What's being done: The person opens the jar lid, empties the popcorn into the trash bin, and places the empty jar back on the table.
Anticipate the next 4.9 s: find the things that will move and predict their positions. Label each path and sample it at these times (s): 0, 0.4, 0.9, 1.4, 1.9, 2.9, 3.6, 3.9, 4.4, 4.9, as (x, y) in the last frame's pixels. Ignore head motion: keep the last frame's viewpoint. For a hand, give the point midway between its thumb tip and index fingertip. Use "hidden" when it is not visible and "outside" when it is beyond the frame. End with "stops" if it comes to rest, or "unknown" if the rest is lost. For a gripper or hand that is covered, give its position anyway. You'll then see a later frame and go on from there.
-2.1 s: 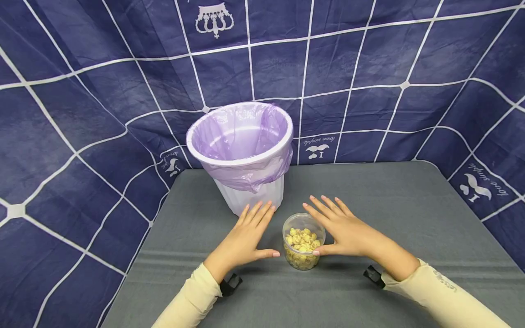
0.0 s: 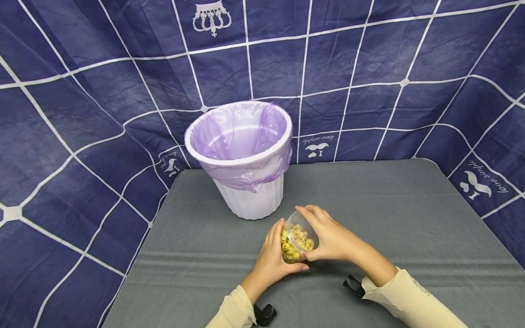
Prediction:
right hand: (297, 233) (297, 233) (296, 237) (296, 245) (295, 235) (297, 234) (298, 242) (299, 227) (299, 235) (299, 238)

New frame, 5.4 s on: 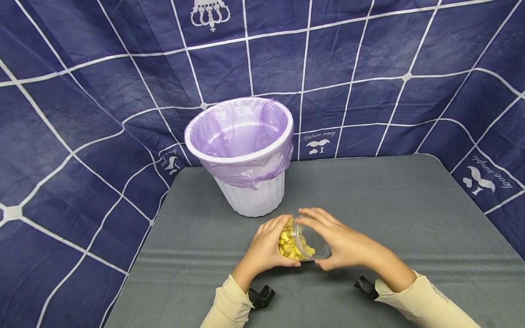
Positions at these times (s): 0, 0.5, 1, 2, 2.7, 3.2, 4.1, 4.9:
clear plastic jar: (295, 240) (296, 236) (295, 234) (295, 234) (294, 233) (294, 233) (274, 220) (251, 192)
clear round jar lid: (313, 239) (335, 223) (348, 226) (352, 232) stops
yellow popcorn: (291, 243) (290, 241) (289, 239) (288, 240) (288, 239) (288, 239) (272, 225) (251, 200)
left hand: (293, 243) (287, 240) (287, 239) (286, 240) (286, 239) (286, 239) (266, 226) (243, 197)
right hand: (304, 245) (327, 224) (344, 225) (335, 181) (303, 126) (285, 123) stops

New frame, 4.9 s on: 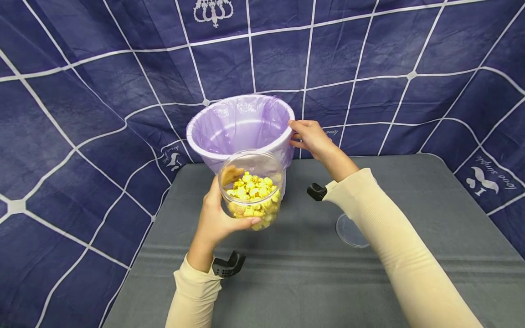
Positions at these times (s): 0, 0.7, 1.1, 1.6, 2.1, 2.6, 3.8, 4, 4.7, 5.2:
clear plastic jar: (253, 190) (228, 137) (215, 101) (219, 77) (223, 79) (227, 90) (224, 84) (222, 83) (221, 82) (221, 73)
yellow popcorn: (253, 198) (233, 152) (218, 119) (218, 93) (220, 91) (233, 102) (260, 144) hidden hidden hidden
left hand: (245, 195) (221, 141) (207, 104) (211, 73) (218, 76) (222, 89) (233, 82) (231, 81) (217, 83) (209, 76)

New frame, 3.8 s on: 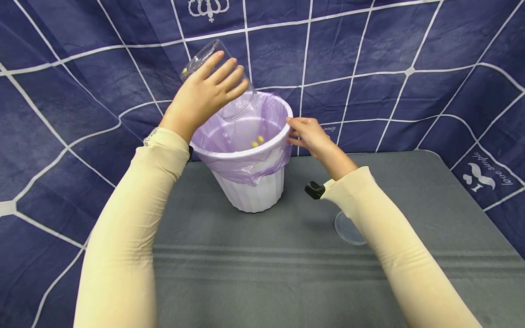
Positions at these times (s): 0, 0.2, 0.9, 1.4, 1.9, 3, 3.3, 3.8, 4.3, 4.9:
clear plastic jar: (220, 80) (219, 79) (217, 78) (217, 68) (217, 77) (253, 130) (262, 156) (273, 187) (280, 214) (283, 221)
left hand: (230, 78) (228, 77) (213, 80) (205, 71) (208, 74) (245, 134) (255, 158) (264, 193) (272, 219) (276, 224)

